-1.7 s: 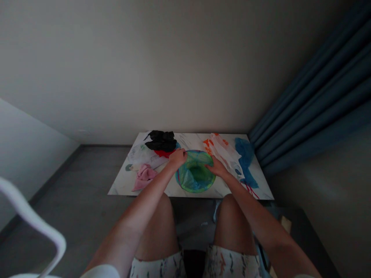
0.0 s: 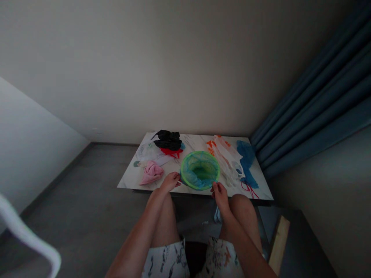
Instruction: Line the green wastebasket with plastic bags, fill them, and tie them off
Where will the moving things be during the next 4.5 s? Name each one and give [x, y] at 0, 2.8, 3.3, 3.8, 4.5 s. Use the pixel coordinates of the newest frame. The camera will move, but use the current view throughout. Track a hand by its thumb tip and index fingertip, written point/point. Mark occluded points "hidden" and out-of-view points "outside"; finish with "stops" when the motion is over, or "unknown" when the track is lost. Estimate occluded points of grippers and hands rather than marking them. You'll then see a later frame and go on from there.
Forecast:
small crumpled black plastic bag: [168, 135] [198, 167] stops
left hand: [182, 174]/[180, 178] [189, 168]/[185, 163] [186, 167]/[181, 173] [182, 167]/[180, 171] [182, 171]/[180, 173]
right hand: [214, 182]/[213, 189] [196, 156]/[197, 162] unknown

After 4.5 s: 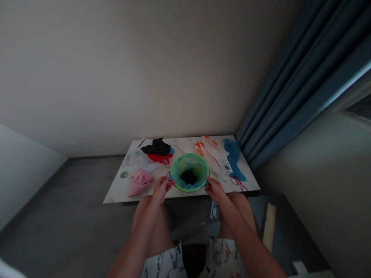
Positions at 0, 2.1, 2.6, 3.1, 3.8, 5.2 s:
blue plastic bag with red drawstring: [190, 172] hidden [190, 169] [188, 166] [189, 165] [188, 158]

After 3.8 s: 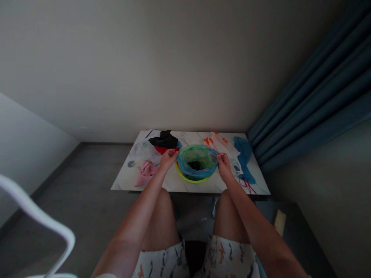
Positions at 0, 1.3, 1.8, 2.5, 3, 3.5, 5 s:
blue plastic bag with red drawstring: [197, 162] [197, 155] [194, 160] [194, 168] [194, 176] [198, 172] [189, 172]
left hand: [178, 152]/[177, 152] [178, 136]/[179, 139] [167, 146]/[166, 148] [161, 156]/[159, 158] [178, 157]/[182, 158] [209, 168]/[209, 168] [171, 151]/[178, 152]
right hand: [218, 155]/[219, 158] [220, 148]/[216, 147] [227, 161]/[229, 162] [230, 165]/[229, 166] [217, 164]/[219, 167] [214, 159]/[217, 164] [180, 174]/[179, 172]

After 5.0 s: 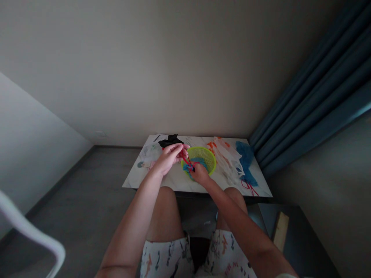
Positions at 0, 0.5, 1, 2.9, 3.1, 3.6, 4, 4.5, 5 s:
blue plastic bag with red drawstring: [197, 166] [198, 166] [203, 173] [200, 171] [200, 169] [200, 169] [200, 176] [199, 179] [196, 164]
left hand: [183, 146]/[189, 148] [203, 168]/[196, 142] [204, 167]/[199, 168] [198, 153]/[206, 160] [196, 154]/[206, 157] [202, 162]/[200, 168] [195, 156]/[203, 158] [190, 158]/[200, 157] [172, 158]/[175, 158]
right hand: [187, 170]/[187, 168] [199, 162]/[197, 162] [210, 158]/[212, 168] [210, 156]/[210, 161] [209, 159]/[209, 162] [205, 160]/[200, 160] [199, 158]/[199, 155] [191, 166]/[192, 164] [223, 156]/[224, 155]

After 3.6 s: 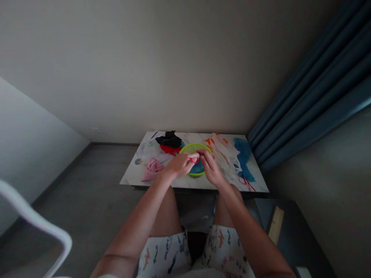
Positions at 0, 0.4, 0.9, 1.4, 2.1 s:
blue plastic bag with red drawstring: [197, 167] [197, 173] [195, 177] [193, 162] [196, 159]
left hand: [198, 160]/[196, 166] [190, 154]/[200, 155] [186, 156]/[196, 155] [168, 155]/[171, 156] [193, 167]/[188, 150]
right hand: [201, 158]/[197, 158] [195, 155]/[195, 152] [187, 164]/[188, 161] [220, 153]/[221, 152] [218, 156]/[218, 157]

